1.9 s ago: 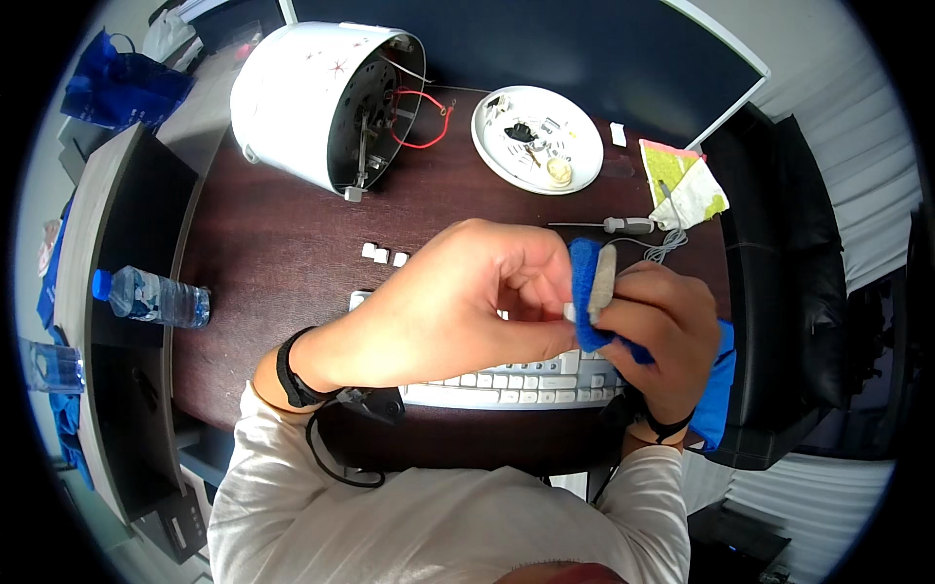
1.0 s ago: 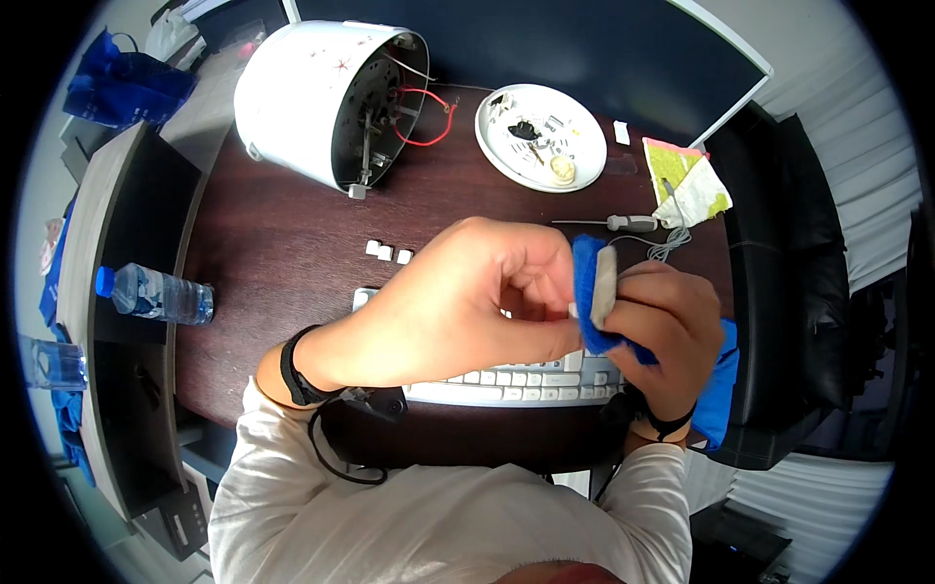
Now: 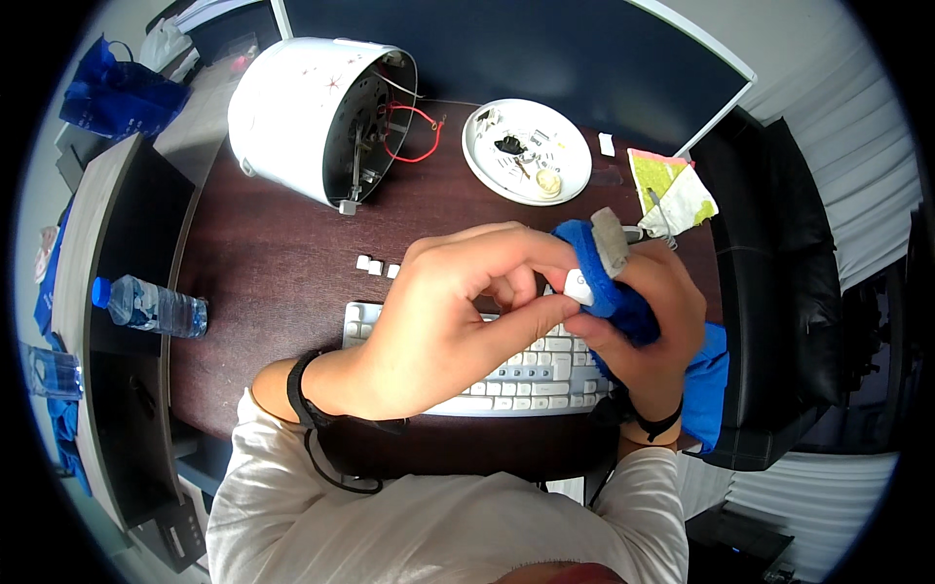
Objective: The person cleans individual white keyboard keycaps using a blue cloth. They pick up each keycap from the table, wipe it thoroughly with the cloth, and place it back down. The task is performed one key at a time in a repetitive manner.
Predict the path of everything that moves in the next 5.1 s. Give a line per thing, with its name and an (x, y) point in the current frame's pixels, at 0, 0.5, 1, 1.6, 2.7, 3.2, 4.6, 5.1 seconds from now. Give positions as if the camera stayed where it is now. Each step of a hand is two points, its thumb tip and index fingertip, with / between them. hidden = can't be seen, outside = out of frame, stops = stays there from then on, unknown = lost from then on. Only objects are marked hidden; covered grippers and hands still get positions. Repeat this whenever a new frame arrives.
blue cleaning cloth: (608, 292) (609, 290) (580, 297) (597, 322) (588, 306) (595, 294) (596, 304) (616, 309)
white keycap: (579, 286) (583, 290) (563, 303) hidden (568, 305) (575, 290) (575, 310) (590, 315)
left hand: (545, 311)/(564, 269) (563, 306)/(577, 267) (561, 324)/(554, 261) (562, 329)/(561, 269) (571, 329)/(577, 304) (572, 317)/(577, 305) (570, 336)/(577, 325) (574, 337)/(580, 324)
right hand: (556, 329)/(599, 262) (575, 310)/(608, 266) (553, 330)/(582, 286) (558, 333)/(579, 290) (563, 329)/(587, 298) (569, 333)/(600, 302) (581, 349)/(599, 318) (573, 351)/(608, 322)

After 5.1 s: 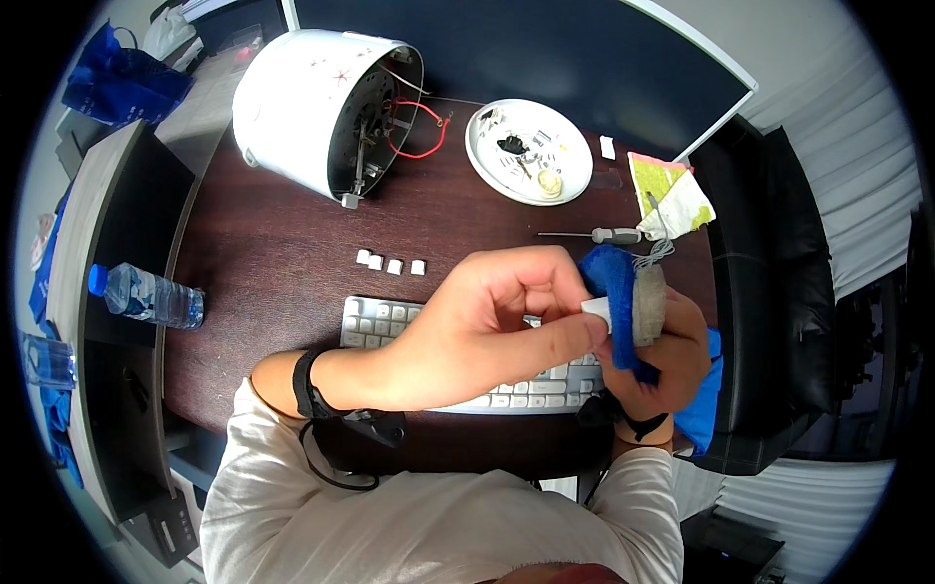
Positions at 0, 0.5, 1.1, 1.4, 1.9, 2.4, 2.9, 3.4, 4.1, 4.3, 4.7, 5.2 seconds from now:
blue cleaning cloth: (619, 307) (620, 307) (601, 294) (606, 303) (601, 304) (601, 294) (595, 273) (607, 274) (609, 280) (599, 294) (612, 316) (609, 327)
white keycap: (596, 311) (600, 307) (588, 303) (594, 306) (588, 294) (584, 284) (579, 274) (574, 261) (568, 275) (574, 275) (582, 295) (586, 296)
left hand: (580, 332)/(586, 320) (593, 329)/(597, 319) (596, 324)/(598, 328) (587, 322)/(595, 355) (576, 309)/(589, 355) (582, 306)/(588, 337) (577, 298)/(582, 299) (570, 283)/(584, 225) (559, 287)/(582, 232) (562, 285)/(587, 241) (567, 300)/(599, 270) (569, 302)/(605, 269)
right hand: (576, 347)/(613, 319) (576, 340)/(615, 322) (579, 331)/(609, 304) (590, 338)/(603, 321) (590, 335)/(599, 318) (568, 316)/(614, 285) (565, 290)/(606, 259) (601, 284)/(602, 256) (606, 281)/(598, 253) (607, 276)/(592, 256) (611, 278)/(592, 270) (610, 286)/(590, 285)

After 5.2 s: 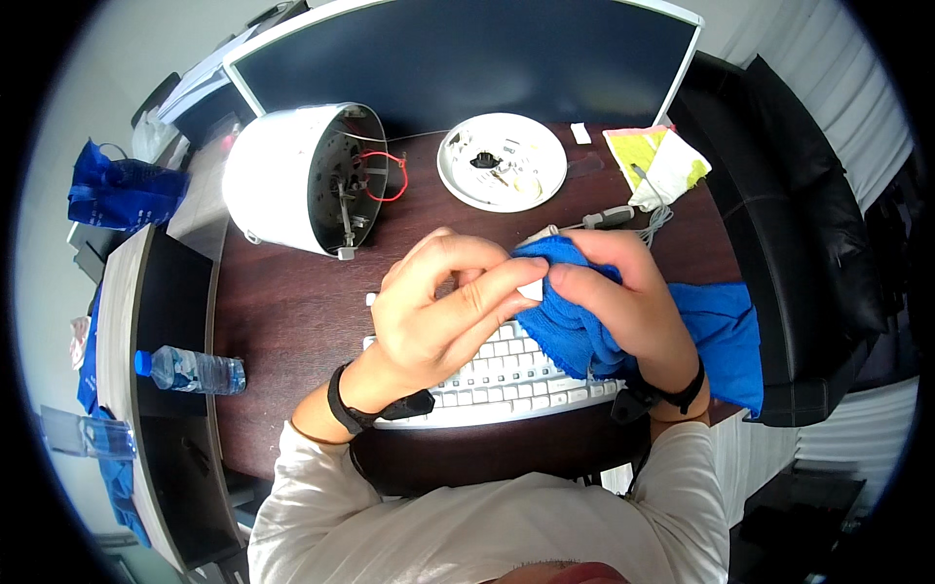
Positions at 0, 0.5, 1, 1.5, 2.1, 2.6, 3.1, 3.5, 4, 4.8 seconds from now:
blue cleaning cloth: (567, 312) (544, 299) (611, 281) (667, 264) (678, 257) (676, 256) (675, 255) (678, 256) (678, 254) (639, 283)
white keycap: (532, 289) (503, 280) (469, 251) (443, 292) (440, 298) (440, 299) (443, 297) (442, 296) (442, 295) hidden
left hand: (524, 299)/(537, 259) (517, 315)/(499, 255) (470, 273)/(461, 257) (448, 306)/(436, 288) (439, 311)/(430, 283) (436, 308)/(432, 291) (438, 306)/(434, 287) (432, 294)/(442, 287) (435, 303)/(435, 286) (625, 261)/(619, 233)
right hand: (553, 274)/(540, 276) (530, 316)/(538, 289) (606, 298)/(624, 252) (677, 244)/(726, 198) (700, 247)/(731, 203) (698, 239)/(741, 193) (698, 246)/(737, 193) (708, 247)/(736, 192) (709, 249)/(737, 192) (634, 251)/(656, 191)

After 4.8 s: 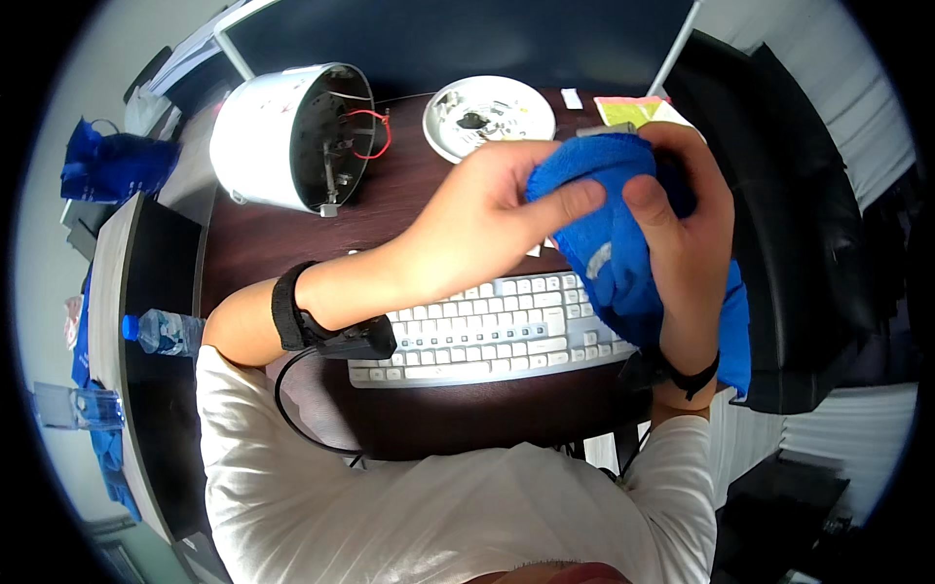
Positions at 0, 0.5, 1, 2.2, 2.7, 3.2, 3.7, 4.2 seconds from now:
blue cleaning cloth: (614, 234) (738, 274) (821, 277) (867, 311) (834, 311) (692, 399) (685, 408) (695, 391)
left hand: (599, 210)/(596, 185) (729, 159)/(730, 171) (824, 100)/(818, 117) (875, 196)/(858, 216) unknown
right hand: (605, 196)/(634, 141) (820, 264)/(795, 216) (893, 334)/(885, 270) unknown

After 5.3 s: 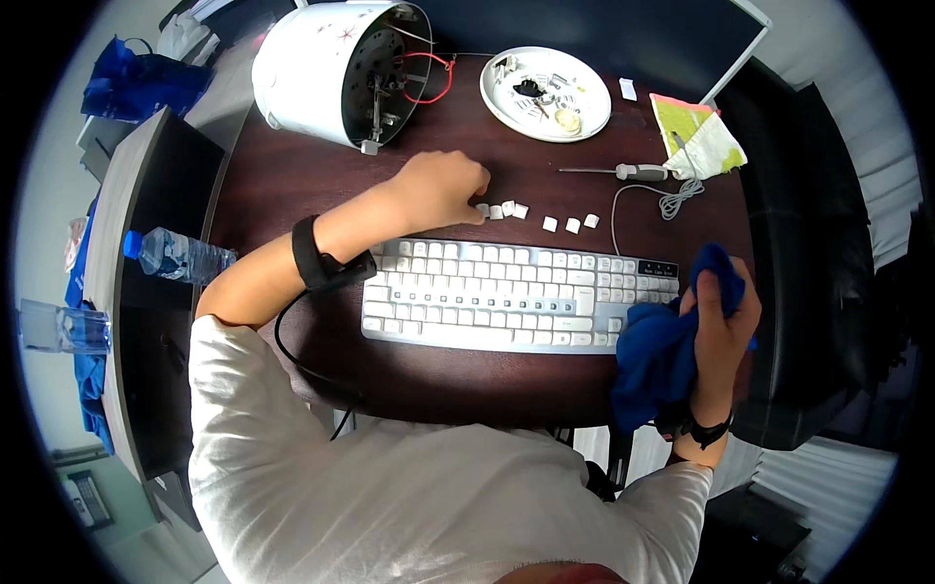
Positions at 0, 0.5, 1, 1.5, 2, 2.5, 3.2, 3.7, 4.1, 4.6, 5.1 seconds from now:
blue cleaning cloth: (665, 347) (651, 325) (669, 316) (620, 286) (612, 269) (616, 257) (614, 263) (617, 263) (620, 282) (625, 268) (621, 257)
white keycap: (482, 210) (485, 202) (580, 226) (579, 238) (574, 241) (589, 223) (595, 235) (588, 229) (566, 145) (593, 206) (600, 196)
left hand: (478, 216)/(476, 192) (479, 207)/(476, 193) (563, 233)/(561, 208) (574, 246)/(567, 226) (564, 243)/(559, 224) (581, 226)/(575, 206) (589, 236)/(578, 219) (590, 235)/(583, 219) (564, 159)/(562, 123) (576, 212)/(600, 175) (593, 191)/(616, 170)
right hand: (702, 272)/(698, 271) (660, 246)/(660, 245) (674, 247)/(681, 230) (597, 265)/(605, 219) (594, 255)/(608, 222) (594, 238)/(613, 201) (605, 245)/(610, 205) (612, 248)/(612, 214) (624, 250)/(627, 217) (625, 228)/(630, 200) (614, 230)/(624, 187)

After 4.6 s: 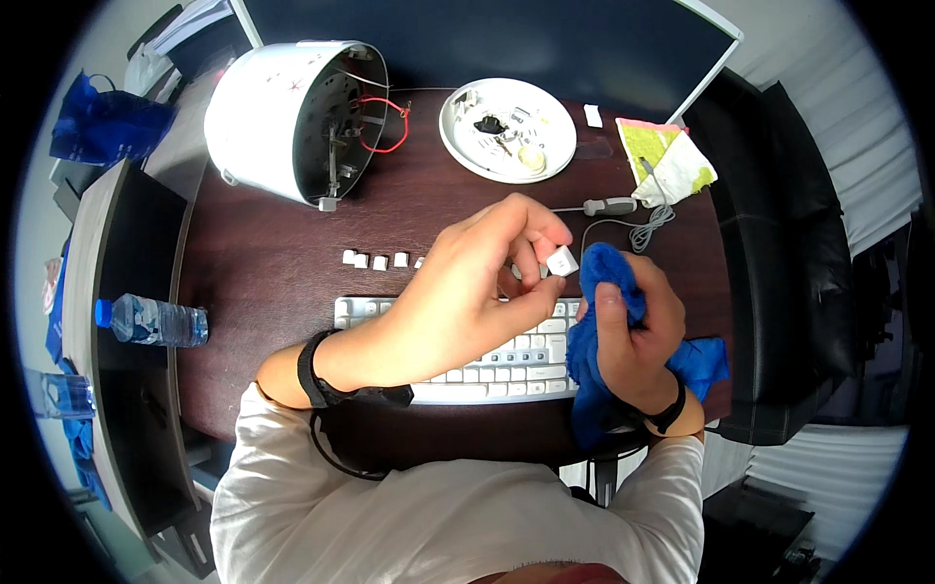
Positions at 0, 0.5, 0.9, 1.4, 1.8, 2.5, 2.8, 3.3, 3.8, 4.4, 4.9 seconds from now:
white keycap: (561, 261) (569, 252) (571, 250) (563, 257) (555, 262) (567, 272) (562, 270) (554, 266) (569, 262) (546, 240) (567, 286)
left hand: (542, 283)/(567, 243) (560, 266)/(585, 237) (563, 262)/(581, 252) (560, 267)/(571, 260) (558, 273)/(564, 262) (556, 288)/(568, 262) (548, 299)/(559, 277) (546, 290)/(552, 273) (559, 281)/(564, 256) (544, 259)/(556, 230) (556, 309)/(577, 281)
right hand: (595, 291)/(600, 262) (583, 296)/(593, 255) (590, 288)/(594, 245) (577, 294)/(583, 257) (573, 299)/(578, 264) (597, 292)/(597, 261) (579, 310)/(573, 270) (578, 310)/(575, 270) (606, 302)/(602, 267) (595, 299)/(597, 262) (594, 299)/(597, 262)

